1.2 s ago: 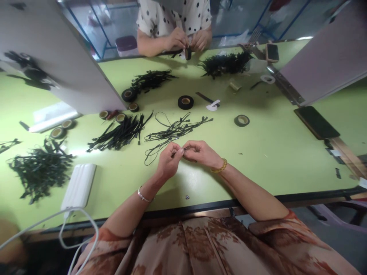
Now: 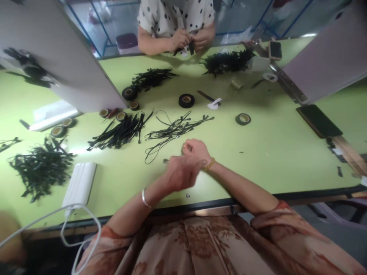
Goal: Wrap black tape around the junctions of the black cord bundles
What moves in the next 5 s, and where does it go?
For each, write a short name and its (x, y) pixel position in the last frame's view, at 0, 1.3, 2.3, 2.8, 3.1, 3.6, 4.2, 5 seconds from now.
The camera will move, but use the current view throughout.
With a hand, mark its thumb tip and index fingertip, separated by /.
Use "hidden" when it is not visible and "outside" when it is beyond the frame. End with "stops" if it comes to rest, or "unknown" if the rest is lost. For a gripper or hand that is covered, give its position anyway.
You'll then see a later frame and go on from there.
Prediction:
black tape roll: (186, 149) (184, 148) (186, 148) (186, 148) (183, 143) stops
black cord bundle: (175, 162) (130, 141) stops
black cord bundle: hidden (162, 143) (176, 143) (171, 141) (170, 140) (177, 145) (179, 143) (180, 142)
left hand: (194, 159)/(189, 166) (160, 146)/(160, 148) (173, 146)/(177, 144) (170, 140)/(170, 141) (172, 143)/(171, 139) (179, 147)/(174, 142) (180, 146)/(180, 142) (176, 145)/(174, 145)
right hand: (185, 149)/(187, 152) (182, 146)/(182, 146) (186, 147)/(185, 152) (184, 147)/(189, 146) (183, 147)/(184, 149) (180, 144)/(187, 149) (181, 144)/(188, 150) (208, 121)/(189, 133)

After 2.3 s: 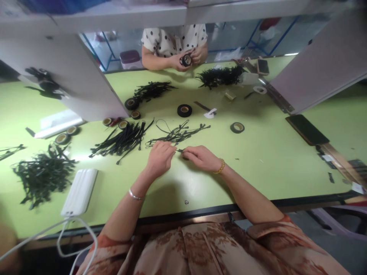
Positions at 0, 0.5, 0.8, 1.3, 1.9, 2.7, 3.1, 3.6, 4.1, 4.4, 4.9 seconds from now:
black tape roll: (185, 155) (185, 155) (182, 151) (181, 152) (182, 151) (180, 151) (180, 153) (184, 156) (186, 150) (186, 148) (185, 151)
black cord bundle: (175, 150) (170, 148) (170, 147) (176, 152) (178, 150) (179, 149) (185, 152) (182, 158) (186, 158) (182, 155) (178, 151)
left hand: (173, 153)/(176, 151) (170, 147)/(170, 148) (172, 150)/(171, 147) (179, 154)/(174, 149) (179, 153)/(179, 150) (175, 152)/(174, 152) (176, 154)/(178, 156) (180, 158)/(182, 160) (184, 159)/(183, 162) (180, 156)/(179, 158) (178, 151)/(175, 157)
right hand: (185, 154)/(184, 159) (184, 154)/(188, 153) (182, 154)/(183, 155) (179, 151)/(186, 156) (180, 151)/(186, 156) (205, 130)/(188, 141) (198, 135)/(197, 139) (185, 151)/(185, 149) (184, 148)/(192, 144) (187, 148)/(196, 143) (186, 154)/(194, 148)

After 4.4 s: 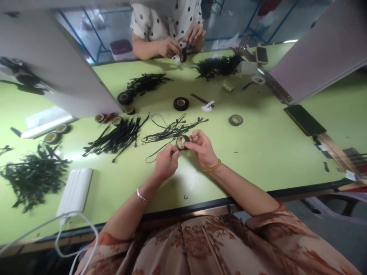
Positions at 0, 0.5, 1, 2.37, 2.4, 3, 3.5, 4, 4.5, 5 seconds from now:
black tape roll: (183, 143) (182, 146) (180, 150) (182, 148) (182, 148) (189, 156) (191, 152) (188, 150) (187, 144) (183, 150)
black cord bundle: (179, 150) (175, 147) (179, 150) (174, 145) (174, 145) (186, 156) (187, 156) (185, 155) (186, 154) (174, 146)
left hand: (178, 152)/(176, 154) (175, 146)/(172, 153) (177, 152)/(172, 159) (175, 147)/(173, 148) (175, 147)/(173, 149) (182, 161)/(182, 166) (182, 160)/(183, 164) (181, 159)/(181, 165) (183, 156)/(181, 161) (175, 146)/(171, 153)
right hand: (184, 143)/(193, 138) (183, 150)/(191, 143) (189, 139)/(191, 136) (188, 156)/(187, 150) (188, 156)/(187, 150) (182, 146)/(188, 145) (180, 150)/(192, 151) (183, 149)/(185, 150) (186, 143)/(195, 138) (188, 158)/(189, 152)

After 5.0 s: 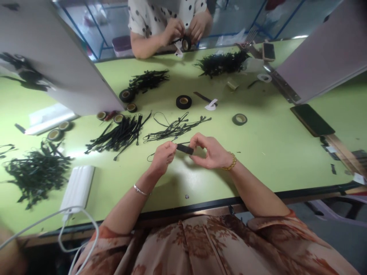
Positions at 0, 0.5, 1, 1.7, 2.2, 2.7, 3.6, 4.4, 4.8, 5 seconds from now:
black cord bundle: (177, 145) (186, 155) (188, 155) (182, 147) (177, 145) (189, 155) (187, 151) (185, 145) (189, 155) (187, 154)
left hand: (177, 145)/(173, 151) (184, 157)/(179, 162) (187, 159)/(182, 165) (180, 149)/(182, 150) (178, 144)/(173, 150) (183, 157)/(181, 163) (183, 152)/(183, 158) (179, 148)/(178, 153) (185, 158)/(184, 161) (186, 159)/(185, 163)
right hand: (191, 158)/(192, 152) (185, 145)/(189, 145) (186, 146)/(194, 138) (192, 155)/(196, 147) (192, 159)/(190, 155) (189, 143)/(190, 141) (190, 145)/(202, 139) (195, 138)/(198, 136) (184, 148)/(191, 150) (182, 151)/(187, 150)

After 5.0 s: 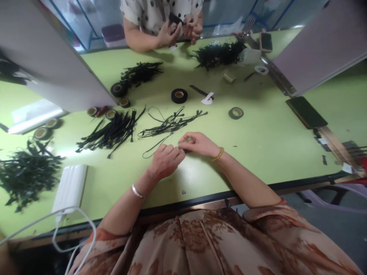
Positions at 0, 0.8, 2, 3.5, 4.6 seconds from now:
black tape roll: (185, 145) (178, 141) (177, 143) (184, 143) (174, 140)
black cord bundle: (183, 150) (170, 140) (171, 138) (176, 143) (171, 138)
left hand: (182, 155)/(181, 159) (170, 137)/(170, 145) (170, 139)/(167, 145) (175, 142)/(173, 149) (169, 140)/(168, 147)

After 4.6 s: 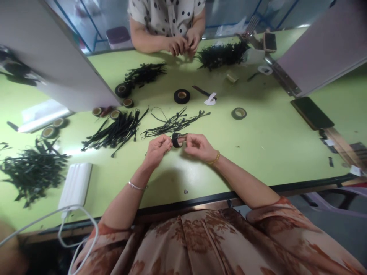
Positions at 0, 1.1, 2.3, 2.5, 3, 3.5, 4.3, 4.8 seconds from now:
black tape roll: (177, 140) (187, 139) (184, 145) (185, 144) (184, 139) (184, 144) (188, 141) (185, 145)
black cord bundle: (173, 137) (178, 144) (184, 152) (186, 152) (173, 144) (177, 143) (183, 149) (174, 151)
left hand: (172, 140)/(171, 147) (177, 142)/(175, 153) (185, 152)/(181, 155) (186, 154)/(182, 157) (175, 138)/(174, 146) (178, 144)/(179, 149) (183, 150)/(180, 157) (178, 142)/(176, 151)
right hand: (183, 149)/(190, 150) (185, 145)/(194, 137) (180, 141)/(181, 136) (183, 142)/(190, 133) (185, 148)/(190, 137) (188, 130)/(185, 133) (187, 140)/(196, 132) (183, 135)/(184, 138)

